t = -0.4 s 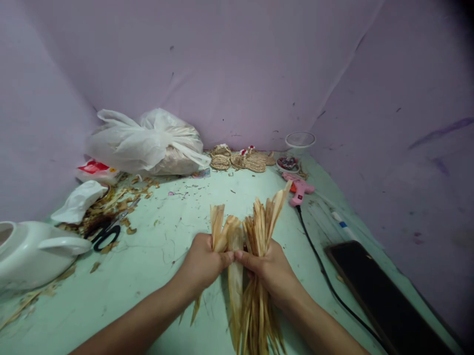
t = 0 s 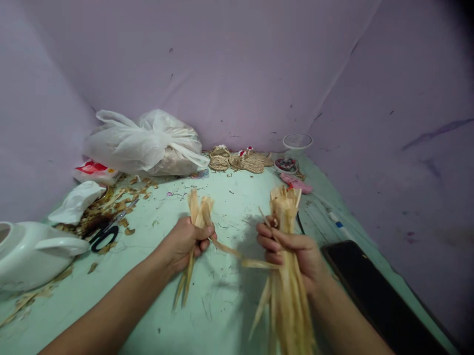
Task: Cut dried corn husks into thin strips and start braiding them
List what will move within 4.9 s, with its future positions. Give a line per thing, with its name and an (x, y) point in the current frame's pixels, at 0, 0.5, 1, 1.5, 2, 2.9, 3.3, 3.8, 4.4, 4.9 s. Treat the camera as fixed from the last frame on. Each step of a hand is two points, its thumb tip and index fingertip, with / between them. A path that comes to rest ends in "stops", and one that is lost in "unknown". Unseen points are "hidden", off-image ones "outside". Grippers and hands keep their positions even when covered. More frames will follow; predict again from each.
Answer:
bundle of thin corn husk strips: (287, 268) (263, 270) (266, 272) (262, 272) (260, 274) (295, 265) (257, 266) (259, 271) (258, 272) (256, 274)
wide dried corn husks: (198, 237) (207, 242) (214, 256) (221, 263) (224, 269) (200, 241) (221, 264) (224, 269) (226, 268) (229, 272)
left hand: (218, 230)/(213, 233) (226, 242)/(220, 242) (232, 234)/(237, 244) (236, 241)/(237, 247) (240, 250)/(236, 238) (219, 227)/(210, 228) (244, 252)/(245, 243) (244, 258)/(244, 251) (240, 253)/(240, 249) (243, 258)/(237, 260)
right hand: (272, 235)/(270, 227) (254, 248)/(248, 237) (247, 239)/(250, 237) (242, 245)/(248, 242) (235, 248)/(239, 242) (287, 232)/(280, 224) (238, 250)/(241, 240) (236, 248)/(239, 249) (233, 254)/(233, 242) (235, 258)/(229, 242)

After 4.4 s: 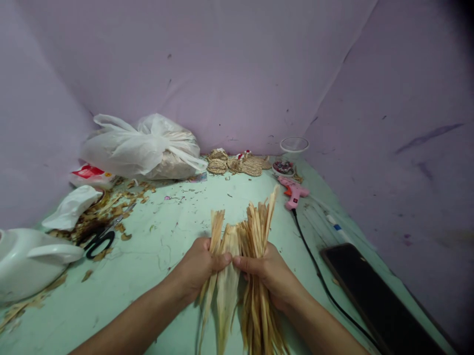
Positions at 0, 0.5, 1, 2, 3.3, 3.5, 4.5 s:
bundle of thin corn husk strips: (257, 278) (255, 281) (296, 268) (261, 280) (256, 287) (255, 286) (259, 281)
wide dried corn husks: (225, 274) (228, 279) (202, 243) (220, 267) (226, 273) (222, 269) (210, 259)
left hand: (239, 258)/(239, 254) (242, 264)/(236, 266) (224, 241)/(209, 242) (236, 259)/(227, 261) (241, 264)/(223, 266) (239, 261)/(225, 264) (238, 244)/(234, 241)
right hand: (232, 260)/(232, 247) (234, 264)/(228, 248) (281, 239)/(274, 227) (236, 255)/(244, 249) (238, 269)/(235, 252) (242, 265)/(240, 250) (249, 238)/(246, 244)

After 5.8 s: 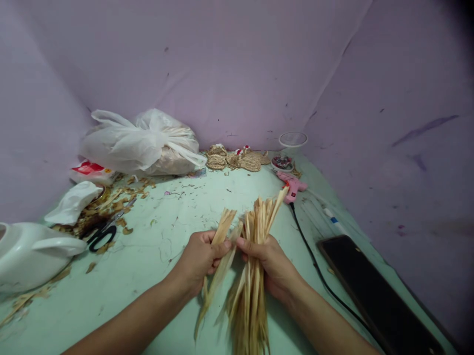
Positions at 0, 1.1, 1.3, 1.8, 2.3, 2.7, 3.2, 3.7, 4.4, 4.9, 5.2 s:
bundle of thin corn husk strips: (254, 273) (260, 265) (261, 264) (254, 270) (252, 269) (280, 259) (251, 267) (248, 269) (249, 271) (260, 267) (279, 261)
wide dried corn husks: (220, 258) (223, 255) (226, 261) (221, 263) (223, 263) (201, 229) (222, 264) (226, 262) (228, 266) (222, 245) (204, 236)
left hand: (237, 244)/(227, 251) (229, 237)/(221, 244) (234, 245)/(232, 243) (237, 244)/(233, 243) (237, 245)/(234, 245) (212, 217)/(205, 218) (236, 246)/(231, 244) (236, 248)/(230, 250) (232, 247)/(223, 254) (224, 233)/(218, 235) (217, 225)/(214, 228)
right hand: (236, 242)/(241, 241) (243, 236)/(251, 232) (242, 236)/(251, 234) (235, 244)/(242, 241) (236, 242)/(244, 242) (273, 227)/(272, 218) (234, 248)/(232, 236) (233, 245)/(232, 234) (231, 245)/(234, 233) (248, 236)/(248, 238) (266, 230)/(263, 222)

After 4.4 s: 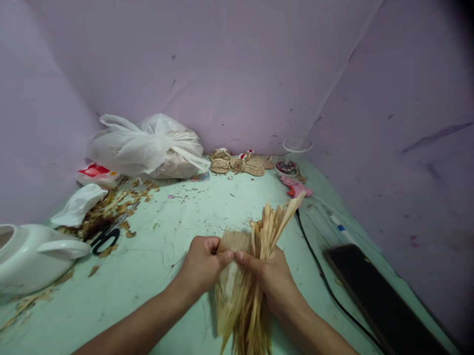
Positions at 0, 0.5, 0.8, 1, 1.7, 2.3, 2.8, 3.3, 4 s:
bundle of thin corn husk strips: (253, 280) (265, 276) (286, 271) (257, 279) (258, 278) (284, 260) (253, 298) (458, 279) (417, 277)
wide dried corn husks: (232, 274) (226, 252) (207, 242) (219, 266) (234, 271) (198, 219) hidden hidden hidden
left hand: (236, 254)/(227, 261) (228, 239)/(221, 242) (220, 231)/(217, 233) (241, 251)/(241, 246) (237, 256)/(229, 264) (209, 215)/(201, 222) (249, 259)/(245, 261) outside/(341, 332) (292, 254)/(294, 231)
right hand: (235, 252)/(238, 240) (253, 244)/(252, 246) (272, 238)/(268, 229) (240, 250)/(243, 249) (236, 257)/(244, 251) (269, 229)/(272, 228) (242, 264)/(236, 254) outside (455, 243)/(441, 232)

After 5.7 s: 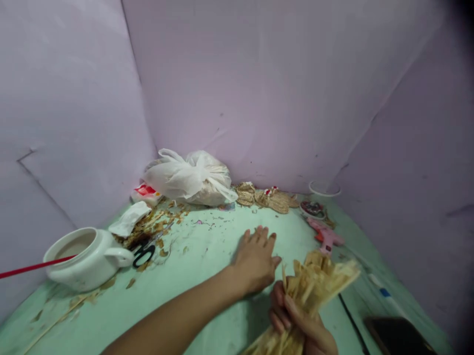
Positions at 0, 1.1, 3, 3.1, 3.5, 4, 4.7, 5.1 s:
bundle of thin corn husk strips: (302, 304) (187, 289) (178, 257) stops
single corn husk strip: hidden (214, 267) (221, 287) (221, 287) (221, 289) (270, 305) (272, 305) (276, 313)
single corn husk strip: hidden hidden hidden hidden hidden (193, 239) (226, 286) (258, 311)
left hand: (278, 258)/(274, 237) (204, 256)/(200, 233) unknown
right hand: (285, 296)/(283, 291) (207, 303)/(216, 267) (311, 338)/(315, 354) (288, 313)/(286, 323) (261, 269)/(257, 270) (268, 269)/(257, 279) (272, 269)/(255, 267) (270, 268)/(260, 272)

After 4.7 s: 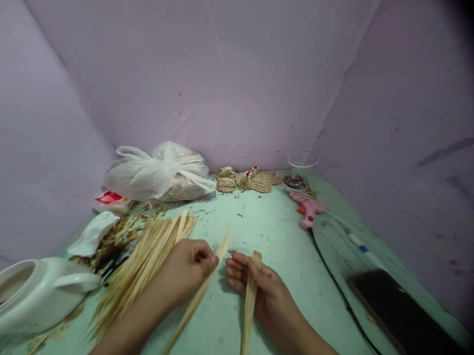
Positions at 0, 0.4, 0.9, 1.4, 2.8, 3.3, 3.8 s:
single corn husk strip: (250, 301) (255, 308) (257, 310) (259, 330) (251, 320) (249, 315) (268, 315)
single corn husk strip: (203, 289) (240, 306) (242, 311) (255, 330) (250, 319) (242, 320) (257, 312)
single corn husk strip: (180, 230) (180, 230) (180, 230) (180, 230) (187, 241) (249, 295) (308, 318)
left hand: (216, 255)/(210, 269) (246, 286)/(234, 293) (247, 301)/(233, 309) (244, 283)/(242, 272) (190, 238)/(183, 251) (238, 300)/(233, 318) unknown
right hand: (249, 259)/(235, 259) (249, 258)/(241, 263) (253, 259)/(244, 262) (234, 282)/(224, 305) (244, 266)/(238, 275) (254, 259)/(243, 257) (253, 254)/(249, 266)

